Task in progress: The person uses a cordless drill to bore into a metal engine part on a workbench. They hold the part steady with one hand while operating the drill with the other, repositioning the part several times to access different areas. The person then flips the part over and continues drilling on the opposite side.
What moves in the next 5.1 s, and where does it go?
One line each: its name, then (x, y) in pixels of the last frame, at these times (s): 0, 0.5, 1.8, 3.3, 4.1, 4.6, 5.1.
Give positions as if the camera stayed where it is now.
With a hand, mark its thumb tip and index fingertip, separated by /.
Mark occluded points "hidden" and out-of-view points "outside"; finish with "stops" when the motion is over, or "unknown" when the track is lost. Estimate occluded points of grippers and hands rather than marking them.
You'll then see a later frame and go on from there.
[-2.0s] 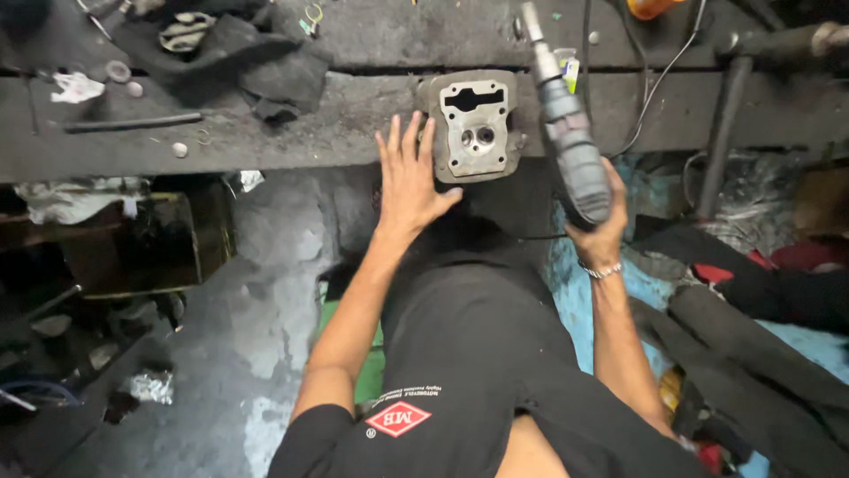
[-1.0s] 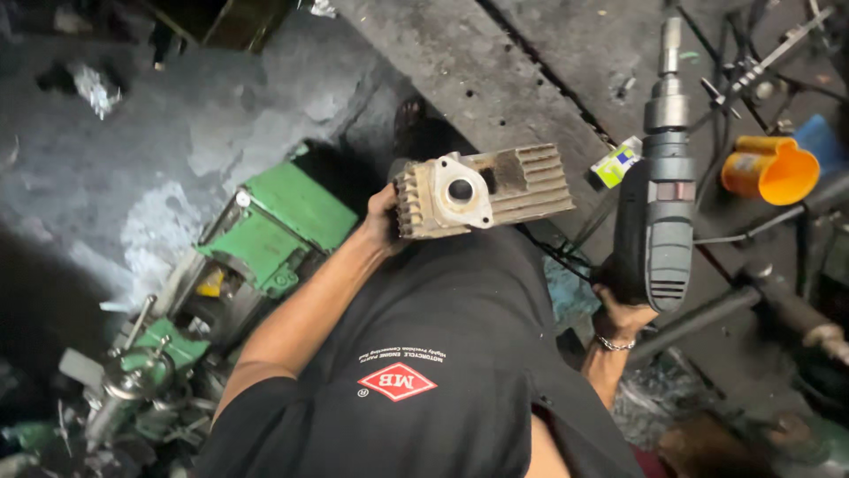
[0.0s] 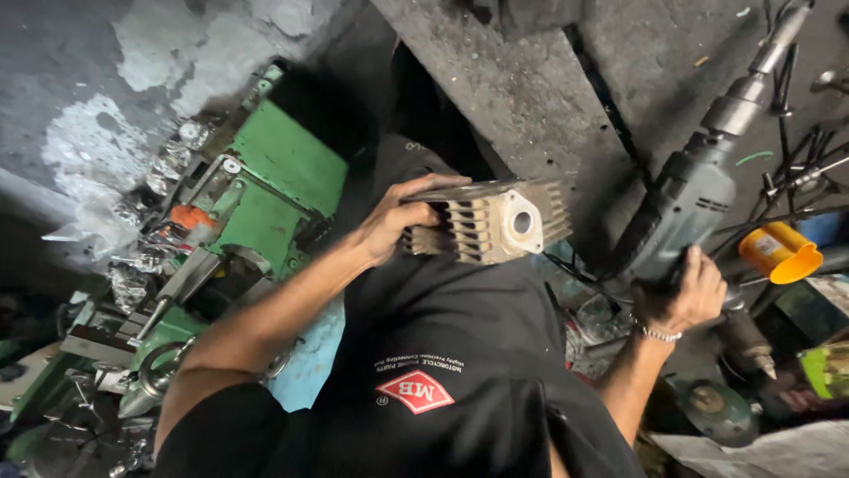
metal engine cylinder head: (486, 220) (497, 227) (560, 153) (594, 144) (600, 130) (640, 171) (608, 130)
grey power drill: (690, 193) (721, 186) (662, 183) (639, 311) (613, 313) (603, 306) (601, 304)
left hand: (430, 221)/(467, 184) (432, 208)/(479, 183) (559, 83)/(578, 34) (628, 86)/(646, 61) (594, 82)/(612, 36) (581, 152)/(604, 120) (676, 78)/(703, 74)
right hand: (651, 262)/(695, 247) (656, 253)/(706, 229) (600, 246)/(691, 218) (644, 403)/(679, 344) (587, 406)/(620, 372) (575, 387)/(601, 359) (581, 384)/(629, 338)

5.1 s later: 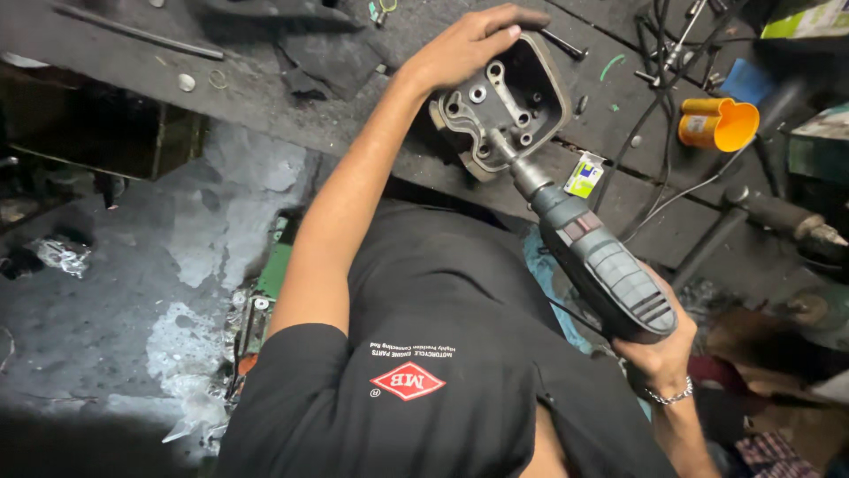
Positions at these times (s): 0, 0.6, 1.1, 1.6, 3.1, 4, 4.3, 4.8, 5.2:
metal engine cylinder head: (500, 104) (495, 99) (495, 91) (507, 94) (489, 145) (491, 152) (567, 146) (500, 142) (501, 142)
grey power drill: (593, 248) (611, 255) (599, 242) (589, 251) (603, 126) (623, 124) stops
left hand: (517, 38)/(541, 21) (516, 48)/(537, 36) (514, 49)/(534, 40) (516, 33)/(536, 26) (429, 92)/(421, 65) (450, 92)/(418, 70) (424, 103)/(427, 68) (434, 112)/(410, 98) (446, 122)/(416, 73)
right hand: (613, 334)/(637, 268) (636, 342)/(659, 285) (639, 338)/(652, 257) (601, 352)/(624, 269) (583, 214)/(598, 149) (540, 167)/(538, 121) (572, 217)/(615, 137) (548, 173)/(549, 105) (564, 159)/(556, 104)

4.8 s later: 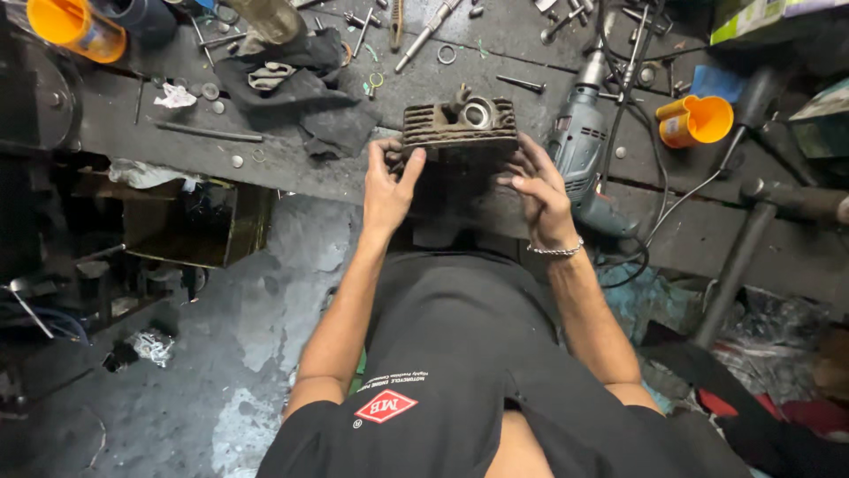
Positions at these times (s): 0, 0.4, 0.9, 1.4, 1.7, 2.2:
metal engine cylinder head: (459, 146) (462, 147) (463, 148) (463, 159) (463, 159) (474, 174)
dark cloth rag: (292, 93) (292, 93) (292, 93) (301, 83) (229, 129) (287, 141)
left hand: (421, 149)/(403, 144) (432, 156)/(405, 125) (406, 144)/(401, 127) (302, 102)/(274, 88) (184, 122)/(161, 113) (255, 101)/(245, 93)
right hand: (522, 182)/(516, 133) (534, 168)/(524, 132) (522, 188)/(516, 164) (533, 195)/(525, 177) (527, 203)/(520, 184) (518, 204)/(508, 187)

